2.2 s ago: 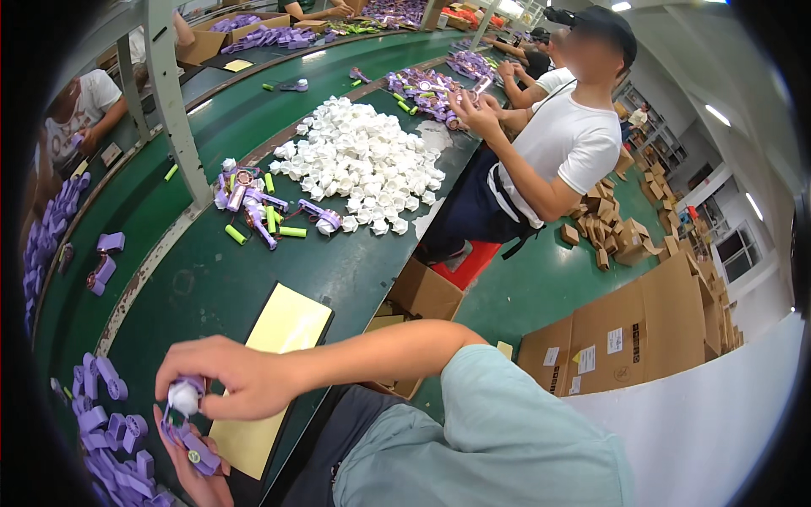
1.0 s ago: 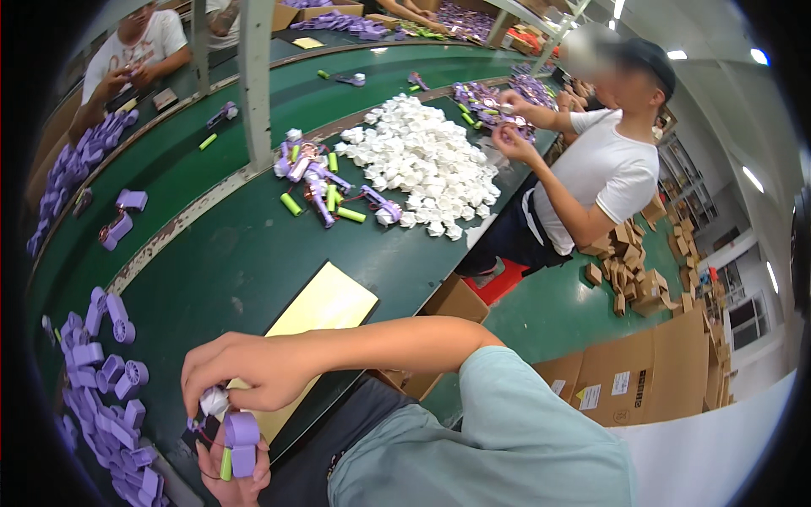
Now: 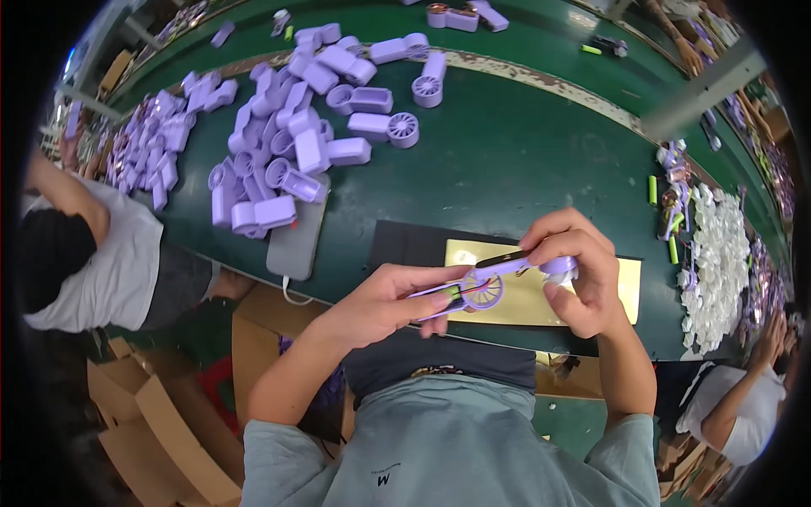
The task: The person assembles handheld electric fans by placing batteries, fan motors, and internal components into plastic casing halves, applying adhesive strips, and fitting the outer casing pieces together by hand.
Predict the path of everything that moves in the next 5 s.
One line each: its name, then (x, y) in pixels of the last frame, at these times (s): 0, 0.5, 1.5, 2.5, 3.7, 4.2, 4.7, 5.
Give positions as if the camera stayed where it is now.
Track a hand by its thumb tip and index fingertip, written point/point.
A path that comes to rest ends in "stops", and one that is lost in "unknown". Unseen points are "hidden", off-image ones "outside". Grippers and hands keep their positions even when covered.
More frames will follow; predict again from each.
purple fan casing half: (461, 295) (368, 207) (423, 235) (410, 259) (449, 284) (436, 309) stops
fan motor assembly with wired battery: (527, 264) (355, 164) (426, 204) (444, 202) (485, 246) (462, 273) stops
black adhesive pad: hidden hidden (476, 278) (437, 261) hidden hidden hidden hidden
left hand: (449, 297)/(470, 269) (370, 222)/(393, 204) (436, 245)/(449, 222) (439, 262)/(462, 245) (455, 280)/(471, 271) (466, 306)/(459, 281) stops
right hand: (558, 287)/(534, 259) (459, 268)/(463, 261) (480, 288)/(490, 268) (456, 268)/(444, 256) (518, 272)/(506, 227) (499, 292)/(482, 263) (500, 297)/(482, 265) (504, 290)/(489, 261)

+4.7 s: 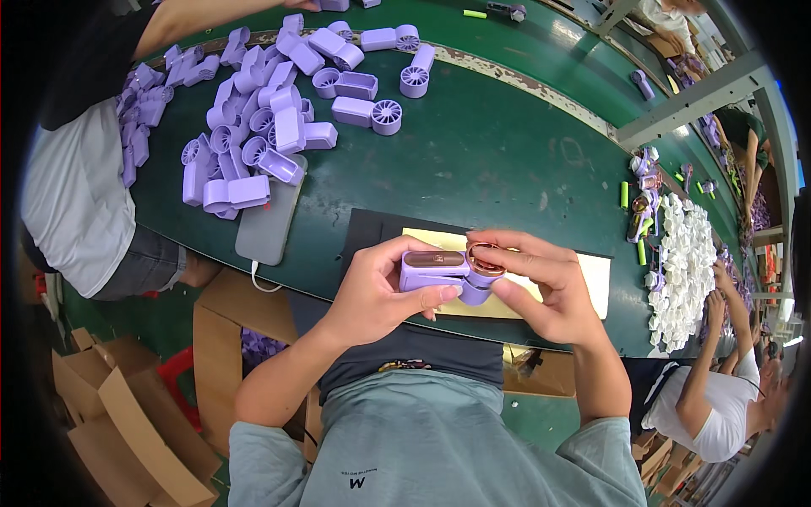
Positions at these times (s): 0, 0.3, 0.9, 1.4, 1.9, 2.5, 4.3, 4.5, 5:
purple fan casing half: (447, 285) (447, 283) (469, 264) (471, 283) (469, 289) (488, 299) (459, 27) stops
fan motor assembly with wired battery: (455, 261) (457, 255) (475, 290) (476, 305) (477, 267) hidden hidden hidden hidden
purple fan casing half: (417, 71) (417, 71) (417, 71) (417, 71) (417, 71) (417, 71) (465, 218) (465, 263) (478, 223)
left hand: (455, 291)/(450, 263) (456, 291)/(454, 263) (466, 292)/(469, 261) (482, 309)/(476, 269) (448, 242)/(466, 305) (487, 315)/(488, 276) (469, 202)/(484, 176) (481, 253)/(477, 236) (479, 211)/(478, 172)
right hand: (495, 285)/(480, 253) (499, 279)/(487, 249) (517, 235)/(492, 237) (529, 236)/(490, 256) (513, 276)/(502, 240) (534, 255)/(506, 265) (646, 133)/(655, 132) (652, 134)/(652, 134) (675, 236)/(702, 209)

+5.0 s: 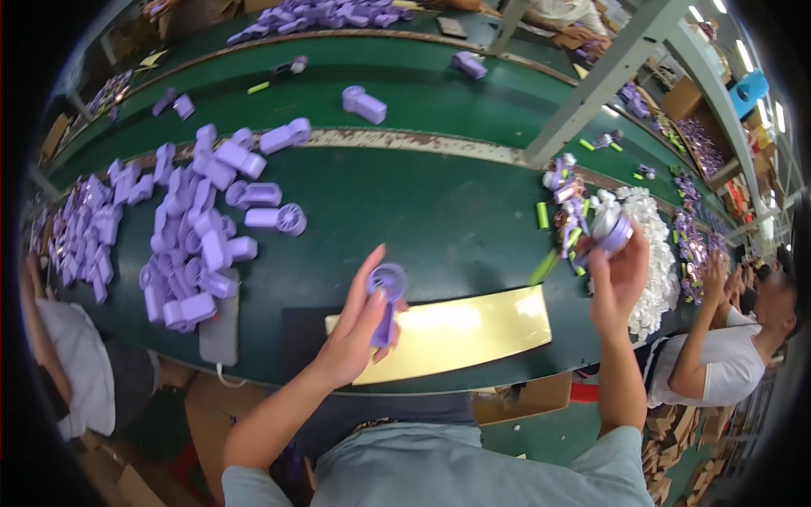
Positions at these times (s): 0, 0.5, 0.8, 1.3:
purple fan casing half: (385, 302) (385, 352) (383, 365) (303, 324)
fan motor assembly with wired battery: (606, 237) (415, 319) (400, 318) (284, 279)
left hand: (381, 292)/(382, 251) (392, 362)/(390, 311) (388, 378)/(389, 325) (294, 339)/(310, 298)
right hand: (597, 251)/(623, 213) (409, 342)/(423, 286) (401, 339)/(408, 290) (353, 337)/(355, 329)

